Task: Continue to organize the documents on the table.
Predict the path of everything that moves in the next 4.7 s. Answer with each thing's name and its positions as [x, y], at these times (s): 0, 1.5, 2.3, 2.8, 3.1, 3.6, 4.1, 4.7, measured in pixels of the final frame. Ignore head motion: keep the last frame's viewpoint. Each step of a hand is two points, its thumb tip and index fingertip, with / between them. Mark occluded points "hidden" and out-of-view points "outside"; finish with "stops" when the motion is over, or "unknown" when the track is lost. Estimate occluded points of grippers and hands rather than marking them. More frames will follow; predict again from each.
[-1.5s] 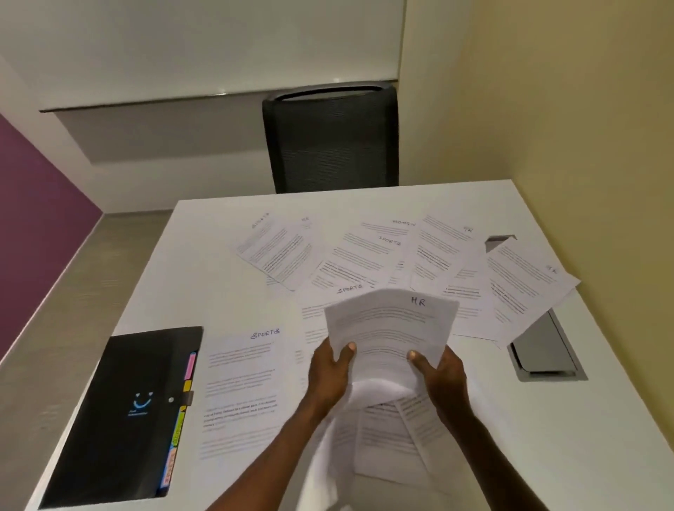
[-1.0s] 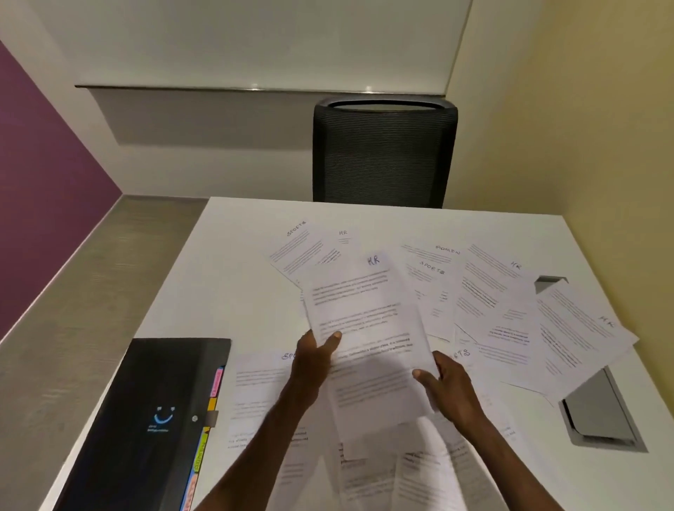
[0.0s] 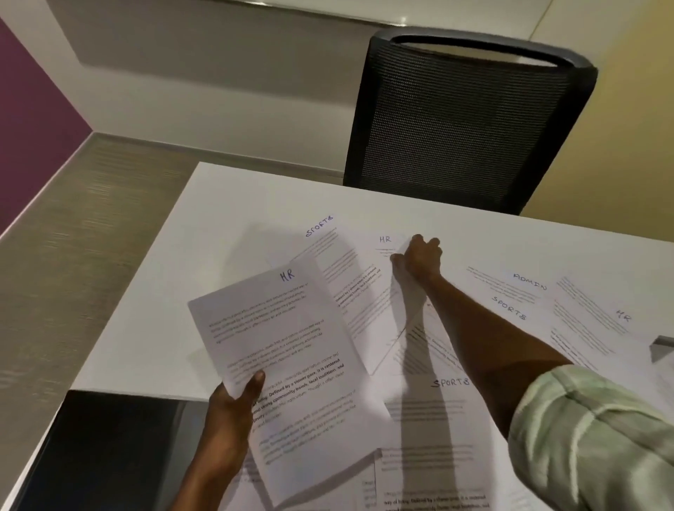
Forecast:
stack of HR papers: [290, 379] [234, 393] outside outside outside [378, 500] [384, 488] outside
sheet labelled HR: [379, 279] [515, 303] outside outside hidden hidden hidden hidden
sheet labelled SPORTS: [434, 443] [434, 443] [434, 443] [434, 443] [434, 443] [434, 443] [434, 443] [454, 446]
left hand: [261, 371]/[259, 358] [191, 403]/[188, 387] [288, 490]/[293, 460] outside/[361, 502] [353, 506]/[356, 457] outside/[328, 489] [367, 503]/[346, 493] outside/[337, 487]
right hand: [394, 255]/[416, 243] [663, 203]/[651, 214] [512, 427]/[506, 389] [471, 488]/[474, 419] [464, 474]/[474, 430] outside/[423, 470] [449, 509]/[452, 493] [465, 482]/[465, 436]

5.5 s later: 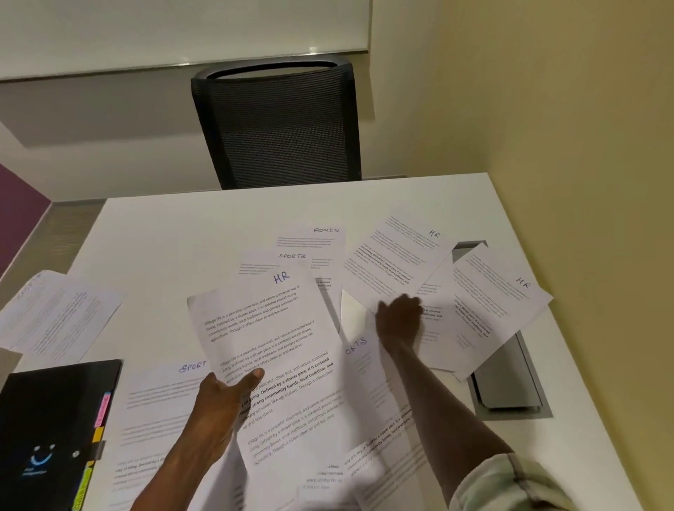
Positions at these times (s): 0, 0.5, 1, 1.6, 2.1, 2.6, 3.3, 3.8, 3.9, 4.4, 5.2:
stack of HR papers: [282, 379] [310, 366] [299, 358] [282, 368] [371, 391] [368, 350] [349, 353] [354, 327] [357, 323] [342, 321] [214, 396]
sheet labelled HR: [395, 261] [406, 260] [418, 258] [365, 363] [396, 393] hidden hidden hidden hidden hidden hidden
sheet labelled HR: [491, 306] [491, 306] [491, 306] [491, 306] [491, 306] [491, 306] [491, 306] [488, 306] [488, 305] [514, 295] [293, 410]
left hand: [263, 368]/[257, 360] [290, 358]/[285, 361] [283, 355]/[276, 357] [315, 356]/[313, 348] [309, 339]/[327, 346] [341, 370]/[328, 351] [334, 370]/[317, 354] [345, 339]/[330, 326] [348, 335]/[333, 321] [331, 323]/[316, 317] [246, 396]/[253, 372]

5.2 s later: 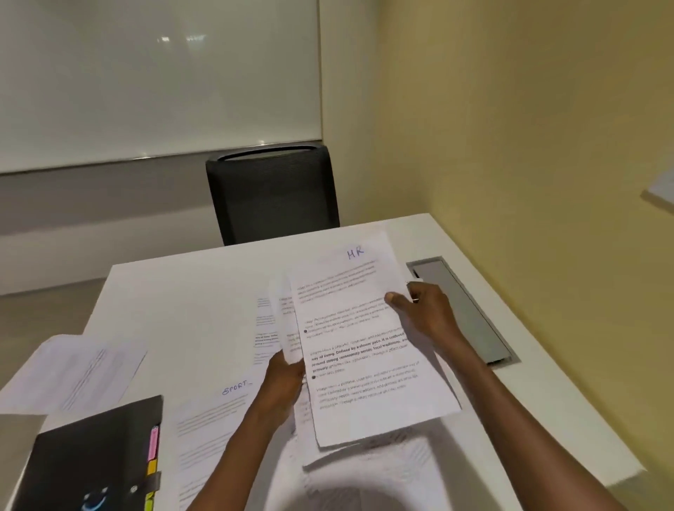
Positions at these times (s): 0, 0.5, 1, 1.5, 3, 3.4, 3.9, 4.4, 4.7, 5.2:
stack of HR papers: [295, 363] [289, 397] [281, 414] [208, 420] [283, 403] [289, 397] [279, 413] [253, 441] [251, 435] [230, 438]
sheet labelled SPORTS: [424, 416] [424, 416] [424, 416] [424, 416] [455, 325] [493, 337] [499, 340] stops
sheet labelled SPORTS: [301, 366] [301, 366] [301, 366] [301, 366] [301, 366] [301, 366] [358, 366] [381, 318] [437, 304] [426, 311]
left hand: [322, 354]/[319, 343] [260, 392]/[260, 384] [257, 439]/[244, 423] [181, 440]/[163, 432] [270, 414]/[249, 404] [275, 408]/[256, 396] [258, 424]/[241, 410] [233, 456]/[216, 443] [233, 452]/[215, 440] [213, 454]/[194, 447]
right hand: [388, 294]/[414, 306] [326, 381]/[329, 370] [316, 420]/[318, 400] [334, 479]/[336, 434] [460, 362]/[459, 356] [478, 370]/[490, 363] [370, 402]/[400, 378] [408, 352]/[413, 354] [461, 334]/[462, 341] [342, 467]/[354, 423]

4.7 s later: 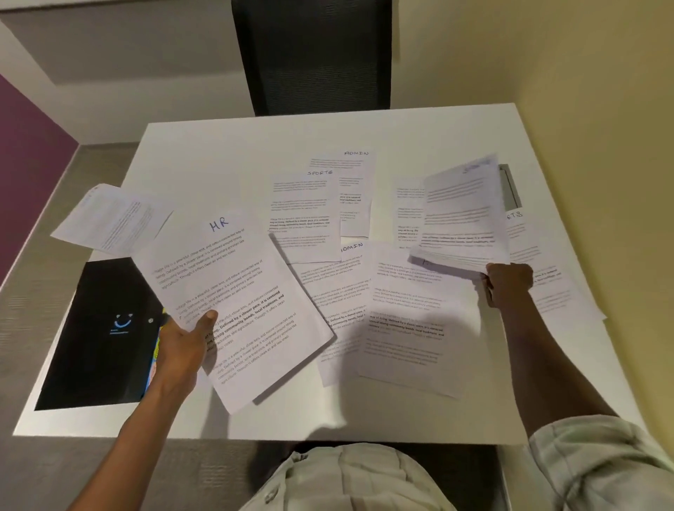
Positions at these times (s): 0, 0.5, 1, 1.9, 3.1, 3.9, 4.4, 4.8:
stack of HR papers: [234, 306] [213, 303] [196, 311] [218, 292] [218, 301] [201, 302] [224, 298] [217, 288]
sheet labelled HR: hidden hidden hidden [354, 297] [313, 300] [325, 318] [337, 312] [305, 311]
sheet labelled SPORTS: [463, 219] [466, 202] stops
sheet labelled ADMIN: [335, 300] [337, 300] [335, 297] [490, 239] [468, 276] stops
left hand: [212, 315]/[201, 302] [193, 312]/[181, 303] [176, 321]/[164, 312] [195, 303]/[183, 291] [190, 303]/[186, 292] [173, 304]/[169, 291] [198, 301]/[192, 289] [195, 293]/[185, 284]
right hand: [489, 261]/[488, 269] [316, 353]/[341, 319] [342, 362]/[341, 350] [518, 240]/[525, 242] [304, 337]/[316, 322] [343, 288]/[373, 273] [355, 284]/[370, 267] [334, 285]/[338, 268]

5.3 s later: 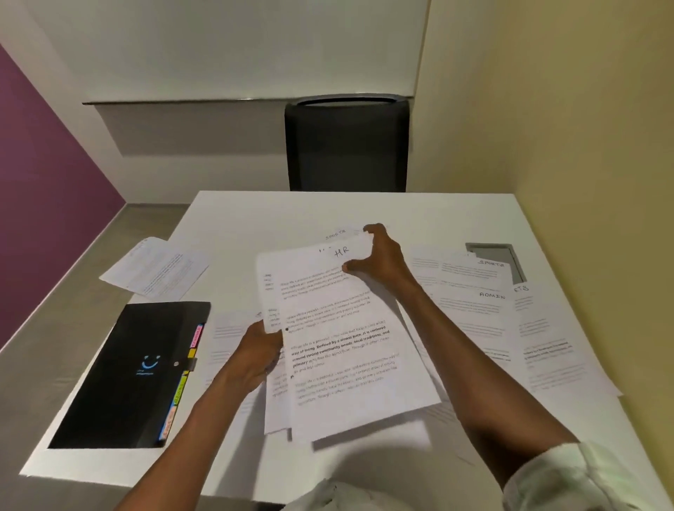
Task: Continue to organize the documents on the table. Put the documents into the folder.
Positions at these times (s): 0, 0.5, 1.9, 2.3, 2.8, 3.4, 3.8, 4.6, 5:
stack of HR papers: [276, 342] [357, 359] [361, 350] [357, 309] [363, 338] [314, 329] [302, 352] [283, 363] [268, 356]
sheet labelled HR: [353, 342] [369, 361] hidden hidden hidden hidden hidden hidden hidden
left hand: [302, 326]/[299, 332] [300, 310]/[320, 339] [341, 325]/[334, 316] [344, 316]/[329, 299] [347, 349]/[333, 335] [210, 350]/[214, 348] [179, 379]/[177, 362] [179, 380]/[168, 370] [158, 375]/[144, 387]
right hand: [342, 268]/[366, 231] [383, 334]/[385, 321] [384, 333]/[392, 314] [388, 312]/[395, 296] [383, 352]/[392, 334] [324, 341]/[343, 324] [303, 362]/[332, 349] [289, 377]/[315, 361] [276, 365]/[297, 342]

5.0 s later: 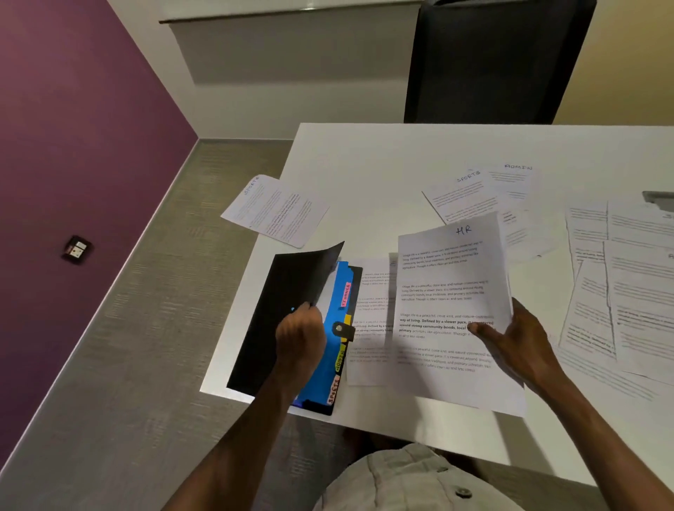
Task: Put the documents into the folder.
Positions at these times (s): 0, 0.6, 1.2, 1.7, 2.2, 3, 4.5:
stack of HR papers: [455, 314] [404, 300] [446, 285] [415, 345] [407, 324] [457, 317] [349, 284]
black expanding folder with smiley: [295, 325] [300, 324] [321, 313] [322, 311] [325, 309] [333, 310] [334, 313]
left hand: [322, 321]/[314, 332] [298, 333]/[300, 308] [306, 306]/[304, 279] [336, 298]/[330, 288] [339, 296]/[335, 282] [334, 296]/[331, 278] [331, 297]/[322, 276]
right hand: [473, 326]/[489, 302] [425, 301]/[438, 282] [472, 292]/[478, 228] [441, 325]/[441, 311] [441, 337]/[444, 330] [495, 343]/[488, 332] [362, 279]/[365, 255]

